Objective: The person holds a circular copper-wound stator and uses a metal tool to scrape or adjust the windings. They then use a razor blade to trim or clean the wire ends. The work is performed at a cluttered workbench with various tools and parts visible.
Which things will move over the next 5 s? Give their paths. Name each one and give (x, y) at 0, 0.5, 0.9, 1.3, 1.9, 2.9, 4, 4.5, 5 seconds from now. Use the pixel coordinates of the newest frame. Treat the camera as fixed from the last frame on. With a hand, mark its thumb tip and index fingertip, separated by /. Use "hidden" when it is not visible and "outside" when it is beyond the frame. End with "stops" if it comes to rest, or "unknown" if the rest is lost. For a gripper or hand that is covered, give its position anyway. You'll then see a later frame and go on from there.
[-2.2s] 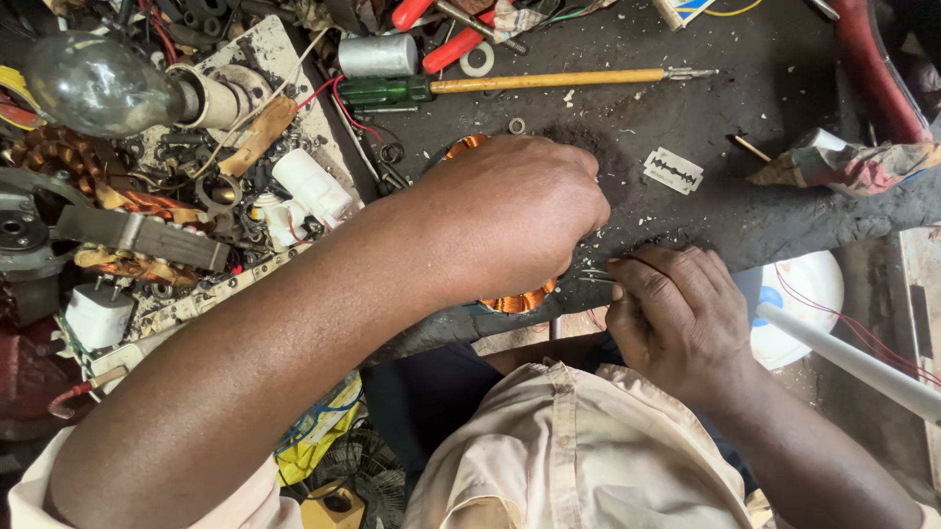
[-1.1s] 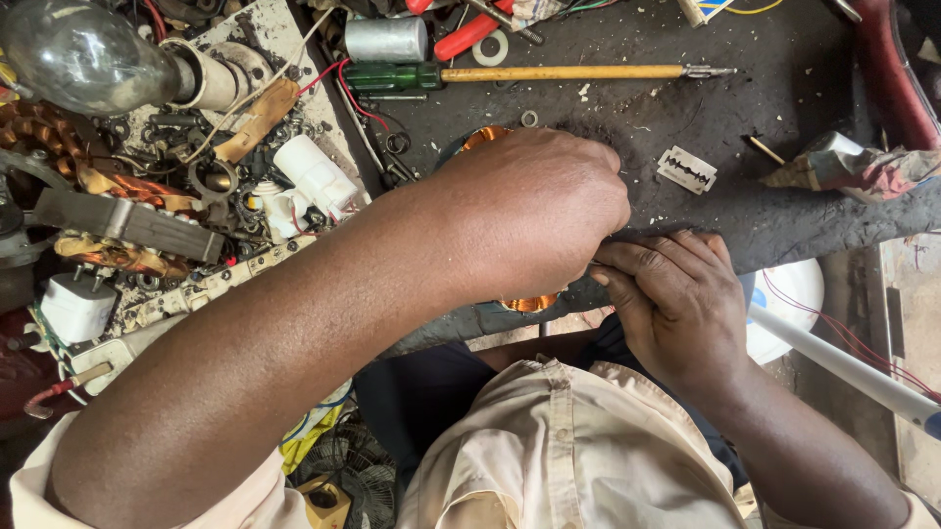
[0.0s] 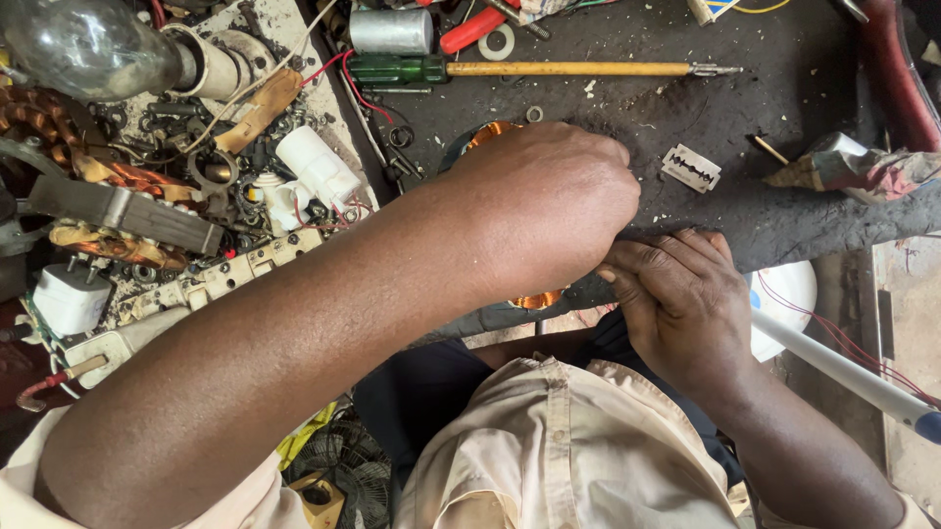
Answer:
left hand: (582, 242)/(579, 221) (584, 227)/(580, 223) (577, 229)/(577, 222) (579, 229)/(579, 220) (584, 231)/(581, 221) (593, 225)/(586, 220) (601, 230)/(596, 225) (599, 225)/(598, 221) (589, 233)/(592, 228)
right hand: (606, 267)/(607, 259) (607, 267)/(608, 255) (604, 272)/(613, 256) (606, 268)/(613, 258) (609, 268)/(612, 260) (627, 260)/(625, 248) (624, 249)/(613, 242) (622, 255)/(615, 249) (611, 255)/(615, 247)

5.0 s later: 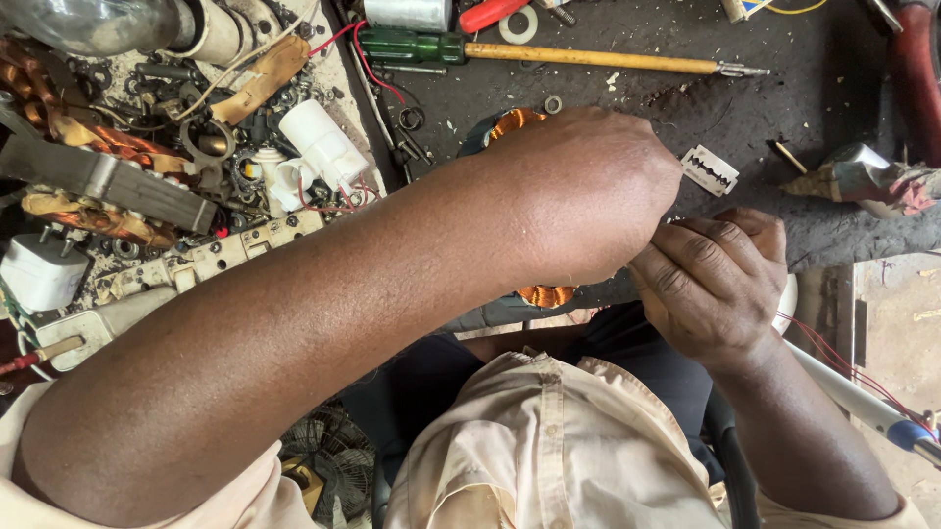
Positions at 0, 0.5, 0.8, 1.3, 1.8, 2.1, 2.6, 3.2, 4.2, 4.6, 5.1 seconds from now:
left hand: (607, 228)/(610, 222) (610, 224)/(612, 221) (606, 225)/(609, 222) (608, 226)/(610, 226) (613, 222)/(610, 224) (614, 222)/(612, 221) (611, 224)/(611, 226) (617, 225)/(616, 221) (624, 220)/(624, 216) (624, 223)/(631, 215) (634, 218)/(632, 217)
right hand: (626, 251)/(632, 244) (626, 252)/(631, 242) (624, 253)/(633, 243) (638, 251)/(628, 244) (640, 243)/(627, 242) (643, 242)/(627, 240) (641, 243)/(632, 241) (636, 249)/(629, 240) (639, 245)/(630, 242) (640, 252)/(632, 240) (635, 245)/(633, 236)

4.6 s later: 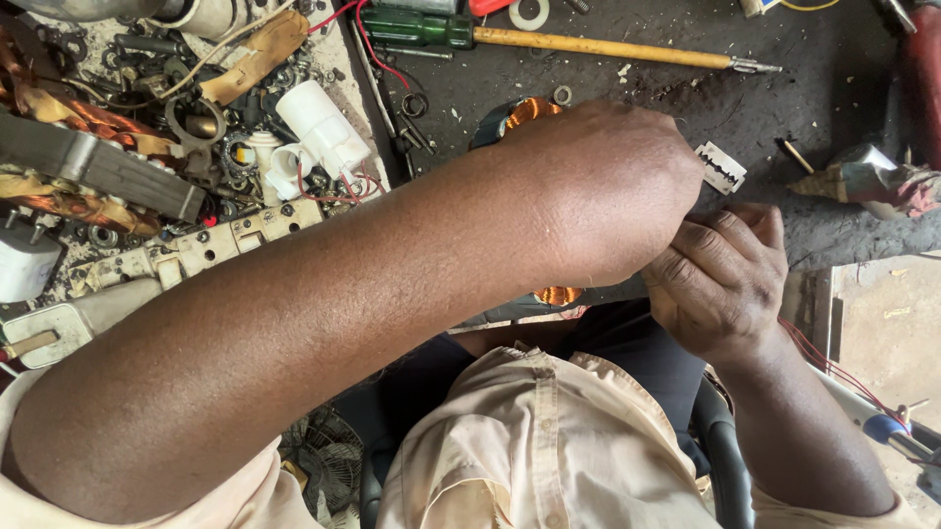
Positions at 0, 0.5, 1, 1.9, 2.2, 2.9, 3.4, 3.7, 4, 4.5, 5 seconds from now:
left hand: (631, 226)/(637, 217) (642, 220)/(638, 219) (641, 223)/(638, 222) (648, 225)/(649, 222) (642, 227)/(646, 224) (639, 232)/(646, 224) (628, 251)/(635, 225) (636, 231)/(646, 215) (636, 247)/(647, 211) (643, 225)/(643, 219) (648, 222)/(655, 214)
right hand: (642, 254)/(636, 242) (638, 247)/(637, 238) (637, 251)/(638, 242) (643, 250)/(635, 245) (649, 253)/(638, 243) (623, 277)/(627, 272) (609, 287)/(631, 304) (615, 289)/(626, 276) (625, 288)/(638, 272) (620, 282)/(628, 274) (616, 276)/(632, 281)

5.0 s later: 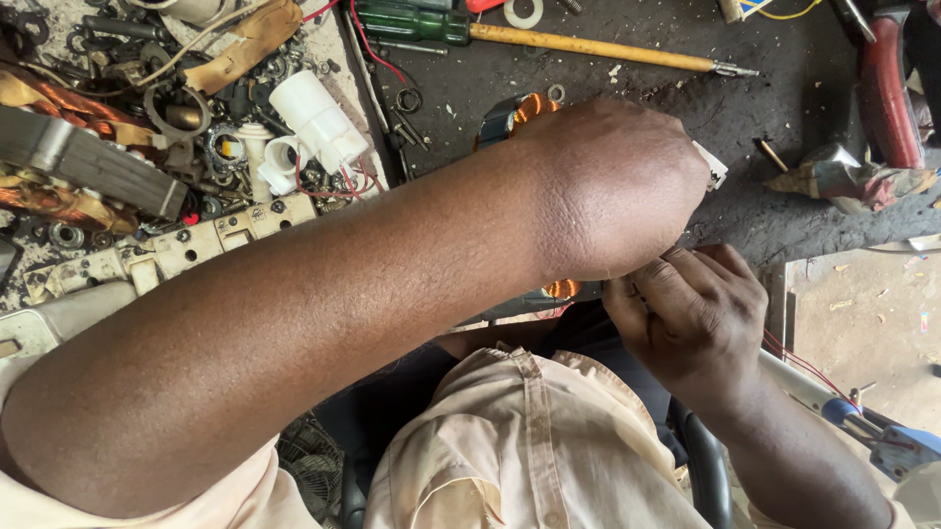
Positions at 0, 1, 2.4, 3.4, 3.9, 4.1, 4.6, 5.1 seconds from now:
small thin metal tool: (641, 298) (649, 297) hidden hidden (649, 292) (649, 304) (647, 333) (629, 309)
left hand: (643, 213)/(648, 205) (628, 228)/(661, 196) (634, 217)/(635, 217) (659, 203)/(669, 197) (650, 213)/(665, 198) (644, 216)/(659, 202) (646, 208)/(654, 201) (645, 218)/(650, 207)
right hand: (611, 267)/(627, 272) (605, 271)/(618, 275) (622, 266)/(629, 253) (625, 261)/(630, 254) (628, 270)/(638, 255) (636, 268)/(651, 254) (623, 274)/(619, 260) (612, 258)/(608, 237)

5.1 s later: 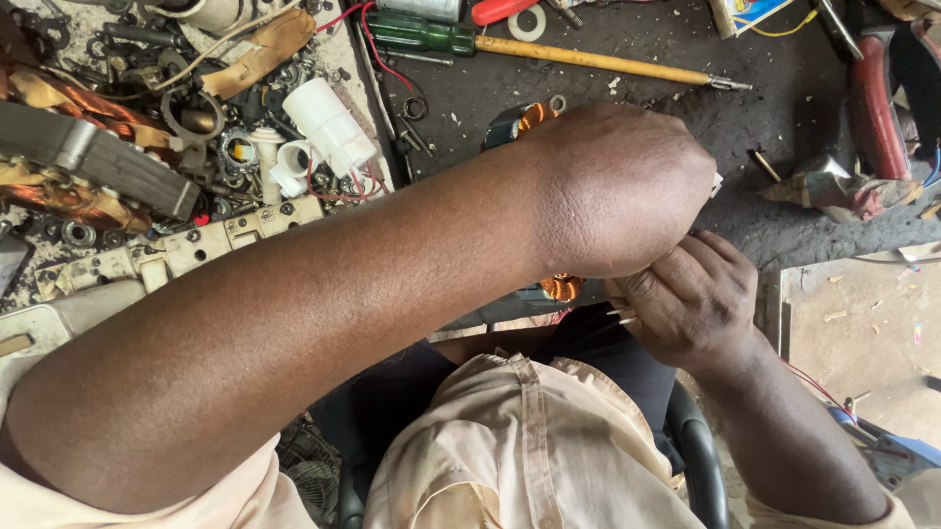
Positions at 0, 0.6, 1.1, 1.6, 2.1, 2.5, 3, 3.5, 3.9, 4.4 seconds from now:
copper-wound circular stator: (543, 201) (544, 199) (536, 207) (536, 225) stops
left hand: (639, 225)/(643, 215) (686, 193)/(680, 184) (747, 166)/(748, 152) (767, 201)/(828, 151) (754, 212)/(831, 145) (722, 168)/(808, 104) (721, 174)/(794, 127) (726, 179)/(786, 133) (737, 218)/(808, 148) (739, 238)/(834, 170)
right hand: (607, 264)/(603, 243) (613, 273)/(602, 249) (599, 272)/(614, 252) (596, 282)/(612, 241) (614, 273)/(640, 213) (620, 266)/(620, 244) (611, 276)/(610, 258) (604, 276)/(600, 246) (596, 287)/(598, 242) (593, 275)/(598, 232)

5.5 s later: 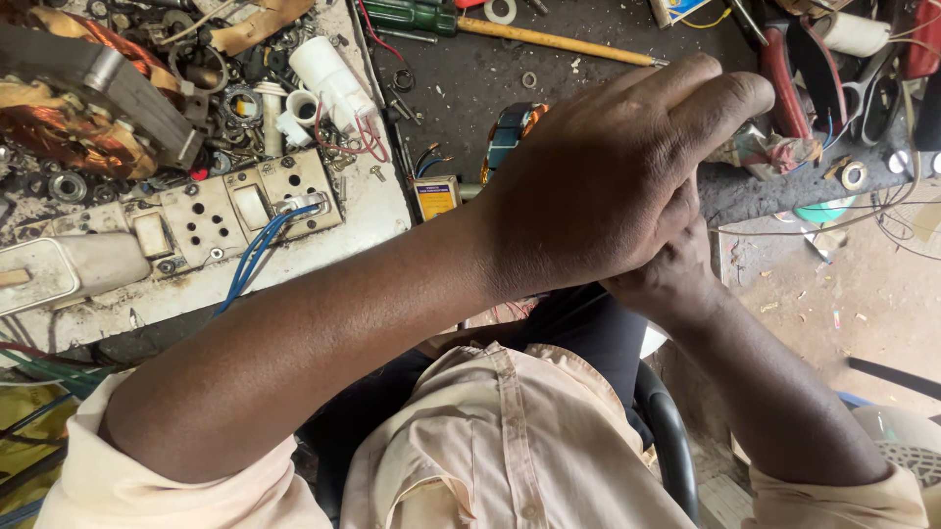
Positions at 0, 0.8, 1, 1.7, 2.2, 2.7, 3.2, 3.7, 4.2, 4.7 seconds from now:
left hand: (686, 186)/(751, 94) (691, 173)/(760, 97) (699, 183)/(772, 91) (707, 188)/(754, 93) (699, 185)/(737, 98) (694, 190)/(749, 102) (697, 193)/(764, 105) (695, 190)/(759, 99) (684, 195)/(742, 92) (690, 195)/(747, 96)
right hand: (583, 239)/(580, 195) (568, 246)/(566, 205) (576, 228)/(569, 178) (606, 233)/(610, 201) (596, 236)/(615, 171) (575, 238)/(585, 171) (577, 240)/(570, 179) (611, 242)/(622, 201) (587, 234)/(599, 184) (576, 241)/(569, 198)

